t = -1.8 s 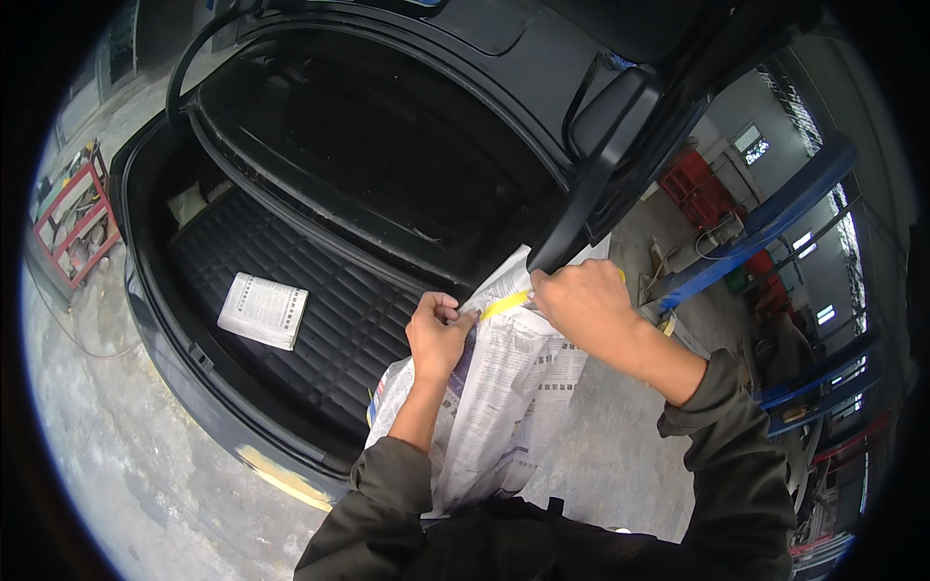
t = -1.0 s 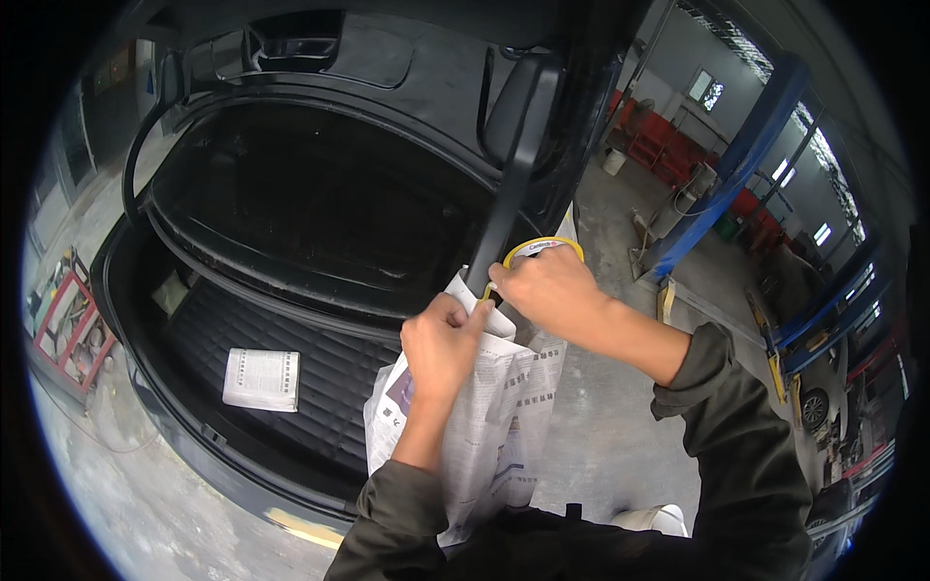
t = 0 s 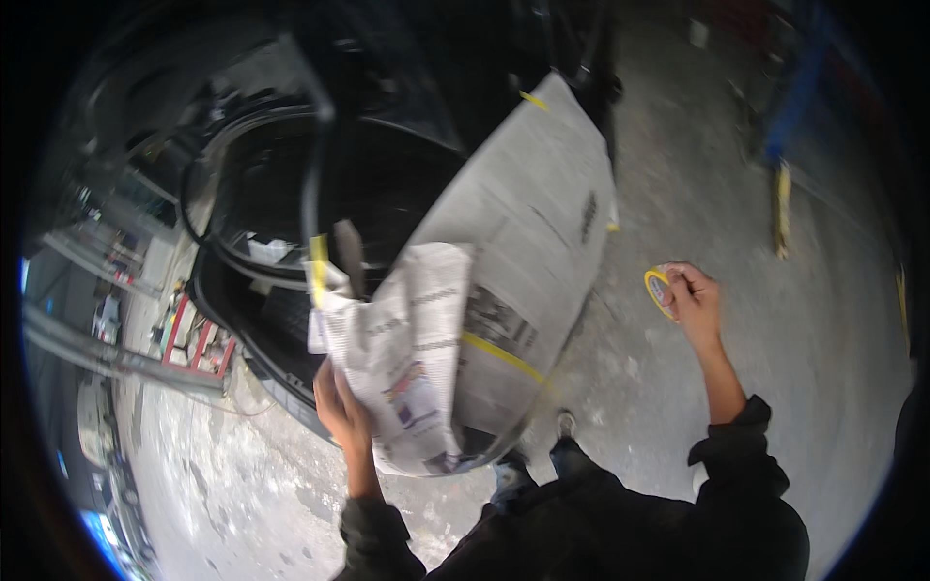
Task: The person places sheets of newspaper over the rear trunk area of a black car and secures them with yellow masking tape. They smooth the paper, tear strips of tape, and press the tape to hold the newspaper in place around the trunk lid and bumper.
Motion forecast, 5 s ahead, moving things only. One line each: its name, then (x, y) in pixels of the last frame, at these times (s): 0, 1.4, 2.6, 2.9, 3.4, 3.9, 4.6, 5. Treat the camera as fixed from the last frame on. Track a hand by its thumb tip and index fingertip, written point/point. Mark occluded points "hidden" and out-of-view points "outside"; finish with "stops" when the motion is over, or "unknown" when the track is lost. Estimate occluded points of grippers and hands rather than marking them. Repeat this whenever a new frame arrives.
yellow masking tape roll: (661, 293) (567, 454) (457, 493) (452, 481) (455, 479) (445, 530) (431, 561) (391, 579)
newspaper sheet with purple pictures: (400, 356) (382, 358) (381, 359) (382, 364) (379, 349) (374, 349) (392, 373) (392, 373)
left hand: (336, 374)/(330, 361) (461, 334)/(450, 291) (438, 267)/(439, 261) (451, 266)/(444, 238) (463, 396)/(459, 344) (460, 415)/(458, 341) (447, 522)/(442, 499) (383, 576)/(398, 572)
right hand: (670, 270)/(661, 273) (571, 457)/(562, 450) (456, 457)/(442, 470) (449, 450)/(435, 457) (462, 446)/(446, 453) (446, 499)/(428, 504) (429, 563)/(430, 569) outside/(378, 568)

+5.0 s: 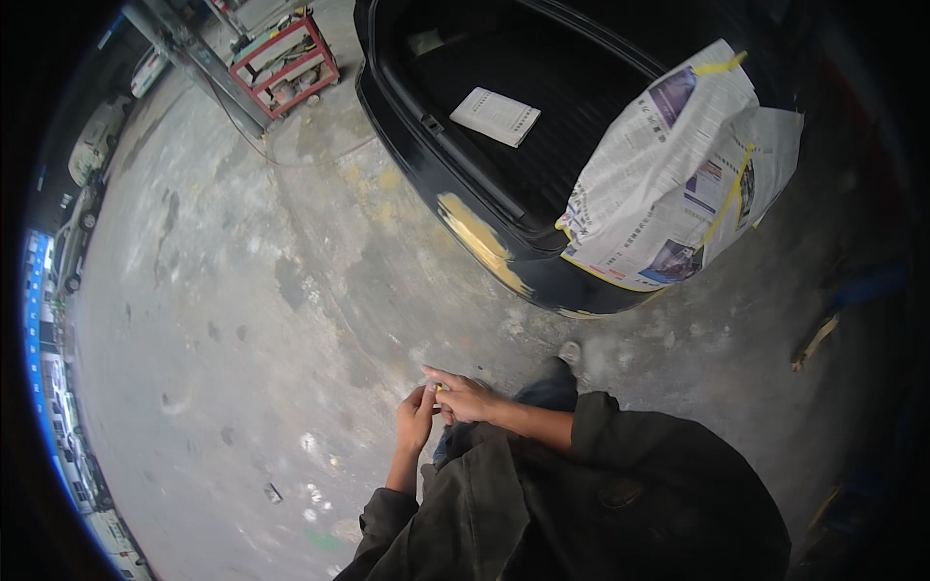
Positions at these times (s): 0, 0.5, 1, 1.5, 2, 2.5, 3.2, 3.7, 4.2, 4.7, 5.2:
yellow masking tape roll: (439, 391) (384, 315) (438, 190) (504, 194) (486, 130) (504, 111) (504, 116) (534, 52) (504, 92) (446, 179) (371, 141)
stack of folded newspapers: (496, 116) (496, 116) (496, 116) (496, 116) (509, 141) (501, 117) (506, 120) (508, 130) (500, 121) (492, 112) (492, 112)
large newspaper sheet with orange picture: hidden hidden hidden hidden hidden hidden hidden (508, 63) (496, 72) (459, 115) (373, 126)
left hand: (428, 384)/(440, 388) (374, 312)/(379, 313) (400, 189)/(403, 190) (457, 127)/(453, 129) (480, 139)/(475, 142) (478, 121)/(481, 127) (479, 116)/(487, 122) (484, 123)/(483, 112) (465, 87)/(484, 104) (418, 123)/(435, 106) (322, 159)/(339, 121)
right hand: (432, 393)/(424, 370) (376, 315)/(377, 299) (422, 198)/(414, 193) (484, 195)/(479, 204) (467, 131)/(465, 139) (482, 111)/(489, 117) (480, 118)/(491, 122) (521, 58)/(523, 63) (510, 53)/(512, 60) (452, 169)/(452, 171) (353, 131)/(355, 134)

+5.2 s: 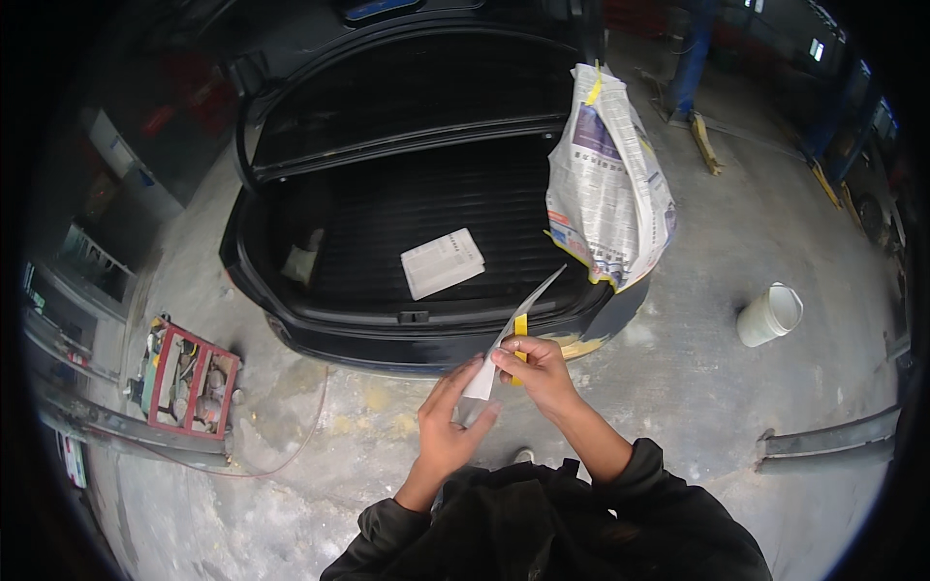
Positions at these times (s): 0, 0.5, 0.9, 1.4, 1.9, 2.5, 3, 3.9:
yellow masking tape roll: (519, 346) (431, 383) (420, 393) (412, 403) (413, 407) (414, 419) (414, 404) hidden
large newspaper sheet with orange picture: (509, 334) (420, 370) (403, 378) (399, 397) (400, 409) (396, 404) (392, 402) (359, 361)
left hand: (487, 404)/(479, 358) (398, 415)/(399, 403) (383, 419)/(390, 409) (376, 422)/(385, 418) (381, 427)/(389, 422) (390, 445)/(390, 432) (383, 433)/(384, 430) (356, 428)/(337, 380)
right hand: (491, 356)/(490, 357) (402, 400)/(403, 399) (392, 404)/(393, 402) (388, 413)/(388, 411) (386, 425)/(393, 421) (389, 435)/(391, 426) (393, 433)/(394, 418) (381, 427)/(387, 429)

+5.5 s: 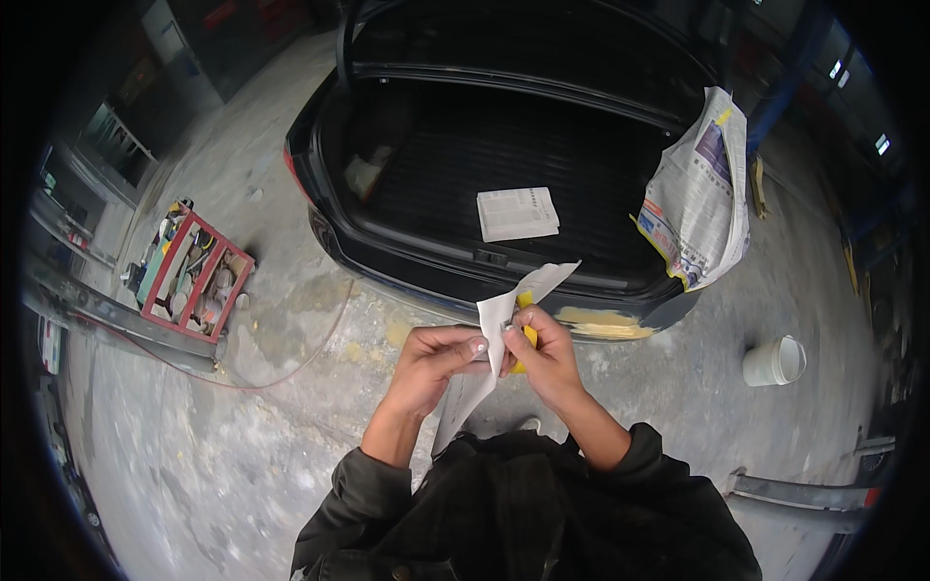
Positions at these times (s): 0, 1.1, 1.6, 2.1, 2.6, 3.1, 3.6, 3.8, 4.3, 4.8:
yellow masking tape roll: (525, 331) (707, 102) outside outside (726, 7) (730, 304) (637, 478) (621, 507) (615, 475) (623, 448)
large newspaper sheet with orange picture: (491, 341) (511, 114) (556, 66) (571, 50) (584, 69) (538, 213) (465, 366) (456, 404) (456, 414) (458, 402)
newspaper sheet with landscape photos: hidden (473, 228) (554, 205) (441, 212) stops
left hand: (475, 343)/(490, 336) (314, 183)/(319, 186) (447, 135)/(428, 112) (482, 126)/(477, 125) (409, 115)/(407, 111) (333, 255)/(339, 244) (320, 470)/(325, 466) (316, 486)/(321, 486) (312, 450)/(312, 450) (316, 396)/(320, 391)
right hand: (501, 331)/(504, 335) (682, 95)/(678, 106) outside outside (694, 1)/(703, 9) (707, 306)/(706, 297) (621, 483)/(617, 480) (605, 510)/(603, 509) (599, 490)/(599, 487) (609, 463)/(609, 460)

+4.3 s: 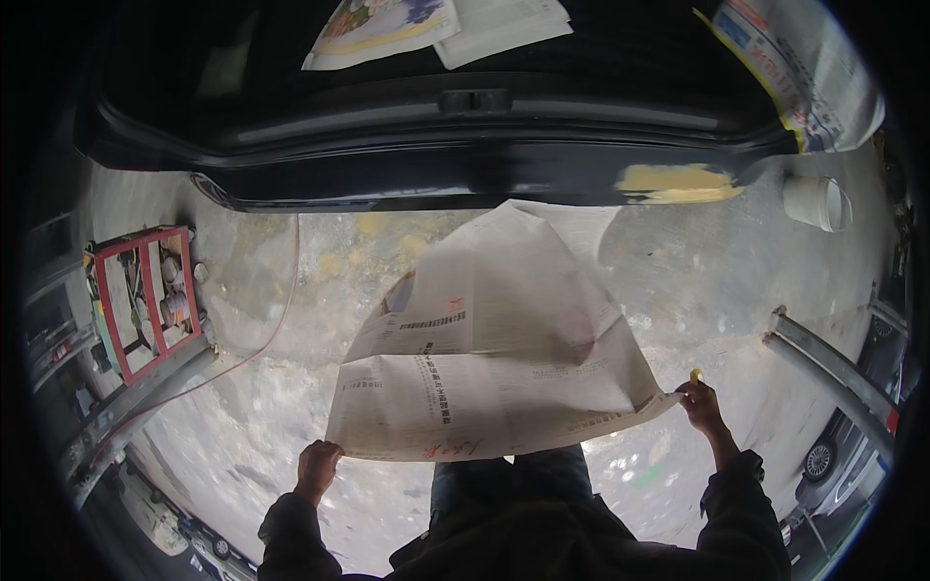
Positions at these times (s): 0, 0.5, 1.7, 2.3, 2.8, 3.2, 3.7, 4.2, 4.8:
yellow masking tape roll: (695, 378) (701, 340) (730, 184) (597, 176) (419, 191) (416, 189) (431, 175) (436, 167) (429, 165)
large newspaper sheet with orange picture: (487, 341) (483, 326) (498, 191) (435, 197) (384, 210) (383, 200) (387, 198) (362, 202) (367, 195)
left hand: (340, 457)/(341, 457) (309, 389)/(309, 381) (267, 201)/(264, 197) (369, 194)/(287, 196) (365, 184)/(286, 187) (360, 176)/(353, 181) (326, 194)/(326, 187) (271, 182)/(273, 184) (293, 193)/(278, 181)
right hand: (678, 398)/(677, 394) (686, 360)/(686, 356) (706, 190)/(712, 191) (626, 167)/(612, 136) (430, 162)/(409, 150) (428, 158)/(411, 145) (450, 133)/(423, 137) (456, 125)/(426, 128) (451, 123)/(422, 128)

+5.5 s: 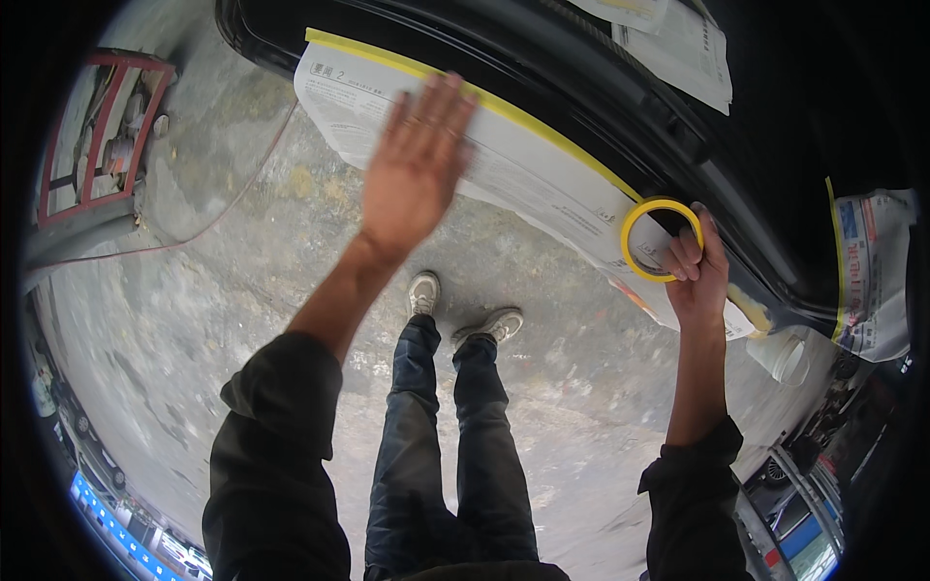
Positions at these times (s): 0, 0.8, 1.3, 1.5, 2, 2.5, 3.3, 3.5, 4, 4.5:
yellow masking tape roll: (661, 240) hidden hidden hidden (766, 334) (761, 330) (758, 331) (758, 331) (754, 331) (747, 327)
large newspaper sheet with orange picture: (523, 174) (578, 216) (576, 217) (582, 217) (634, 245) (649, 257) (662, 269) stops
left hand: (472, 150)/(482, 99) (591, 276)/(637, 250) (598, 282)/(637, 250) (604, 277)/(645, 249) (587, 277)/(639, 244) (647, 303)/(685, 287) (671, 323)/(704, 308) (681, 326)/(709, 312) stops
right hand: (710, 215)/(691, 204) (715, 277)/(718, 284) (703, 265)/(710, 272) (704, 266)/(711, 272) (760, 340)/(767, 324) (755, 325)/(758, 322) (749, 324)/(750, 320) (751, 328)/(750, 329) (747, 327)/(745, 331) (741, 325)/(740, 329)

